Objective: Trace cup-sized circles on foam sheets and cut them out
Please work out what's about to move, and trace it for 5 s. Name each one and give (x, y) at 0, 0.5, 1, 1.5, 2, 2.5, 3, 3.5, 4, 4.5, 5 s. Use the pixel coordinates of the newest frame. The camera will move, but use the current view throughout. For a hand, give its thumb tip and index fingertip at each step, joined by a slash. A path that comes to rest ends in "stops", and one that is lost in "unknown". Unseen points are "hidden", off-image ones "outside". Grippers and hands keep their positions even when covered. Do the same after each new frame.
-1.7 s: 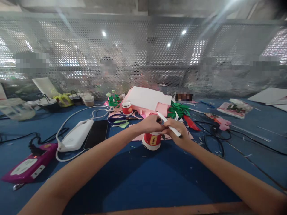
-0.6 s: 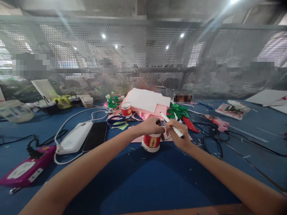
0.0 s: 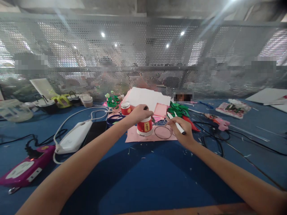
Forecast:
white marker pen: (176, 124) (180, 117) (184, 116) (193, 112) (189, 115) (189, 115) (189, 115) (188, 115) (188, 115) (179, 121) (167, 135)
left hand: (152, 115)/(148, 114) (154, 118)/(148, 117) (154, 123)/(149, 115) (154, 124)/(149, 116) (158, 123)/(149, 115) (155, 124)/(148, 116) (156, 123)/(150, 118) stops
right hand: (169, 122)/(168, 126) (175, 115)/(172, 117) (180, 112)/(175, 116) (193, 106)/(185, 114) (189, 108)/(182, 116) (189, 108)/(183, 116) (189, 108)/(183, 117) (189, 107)/(183, 117) (188, 108)/(182, 117) (178, 117)/(171, 125) (161, 137)/(159, 138)

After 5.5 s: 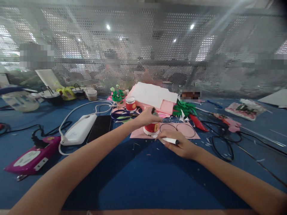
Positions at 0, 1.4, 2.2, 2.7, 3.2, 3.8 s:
white marker pen: (168, 140) (172, 138) (171, 126) (170, 122) (165, 119) (164, 112)
right hand: (164, 142)/(158, 141) (166, 139)/(166, 143) (169, 124)/(171, 127) (168, 118)/(170, 123) (161, 115)/(166, 121) (158, 112)/(163, 118)

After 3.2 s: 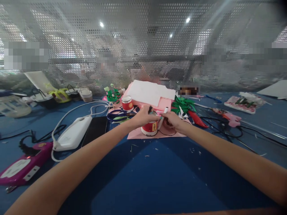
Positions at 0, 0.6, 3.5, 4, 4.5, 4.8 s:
white marker pen: (163, 118) (161, 111) hidden hidden (156, 107) (163, 110)

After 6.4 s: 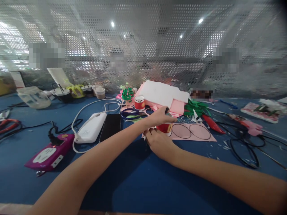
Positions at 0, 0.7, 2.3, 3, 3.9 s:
red and white paper cup: (164, 128) (164, 127) hidden (146, 112) (146, 112)
white marker pen: (146, 136) (151, 146) (195, 121) (198, 117) (195, 124)
right hand: (149, 136)/(144, 131) (154, 144)/(150, 142) (202, 112)/(195, 120) (210, 110)/(203, 115) (192, 126)/(193, 136)

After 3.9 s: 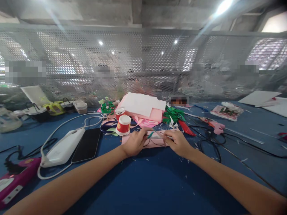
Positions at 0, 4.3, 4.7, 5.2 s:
white marker pen: (165, 133) (174, 125) (176, 123) hidden
blue-handled scissors: (111, 124) (117, 118) (117, 104) (136, 106)
light green paper strip: (112, 131) (118, 129) (122, 120) (147, 115)
left hand: (146, 136)/(152, 131) (114, 120)/(117, 116) (110, 103)/(112, 100) (126, 110)/(130, 109)
right hand: (161, 136)/(165, 144) (178, 128)/(181, 126) (178, 127)/(184, 124) (161, 130)/(161, 124)

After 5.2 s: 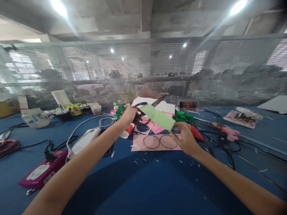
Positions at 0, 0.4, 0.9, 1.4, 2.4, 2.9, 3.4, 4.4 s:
blue-handled scissors: (148, 109) (159, 123) (153, 116) (170, 127) (167, 127) (163, 128) (168, 127) (175, 136)
light green paper strip: (158, 117) (169, 125) (171, 124) hidden hidden (170, 128) stops
left hand: (138, 112)/(142, 111) (153, 128)/(156, 124) (149, 121)/(150, 116) (160, 128)/(159, 123) (156, 131)/(157, 128) (153, 131)/(154, 128) (157, 134)/(158, 128) (163, 134)/(163, 130)
right hand: (172, 132)/(171, 126) (171, 128)/(166, 129) (170, 127)/(169, 128) (169, 133)/(165, 133) (167, 136)/(162, 130) (167, 134)/(163, 135) (176, 133)/(181, 137) (168, 138)/(163, 139)

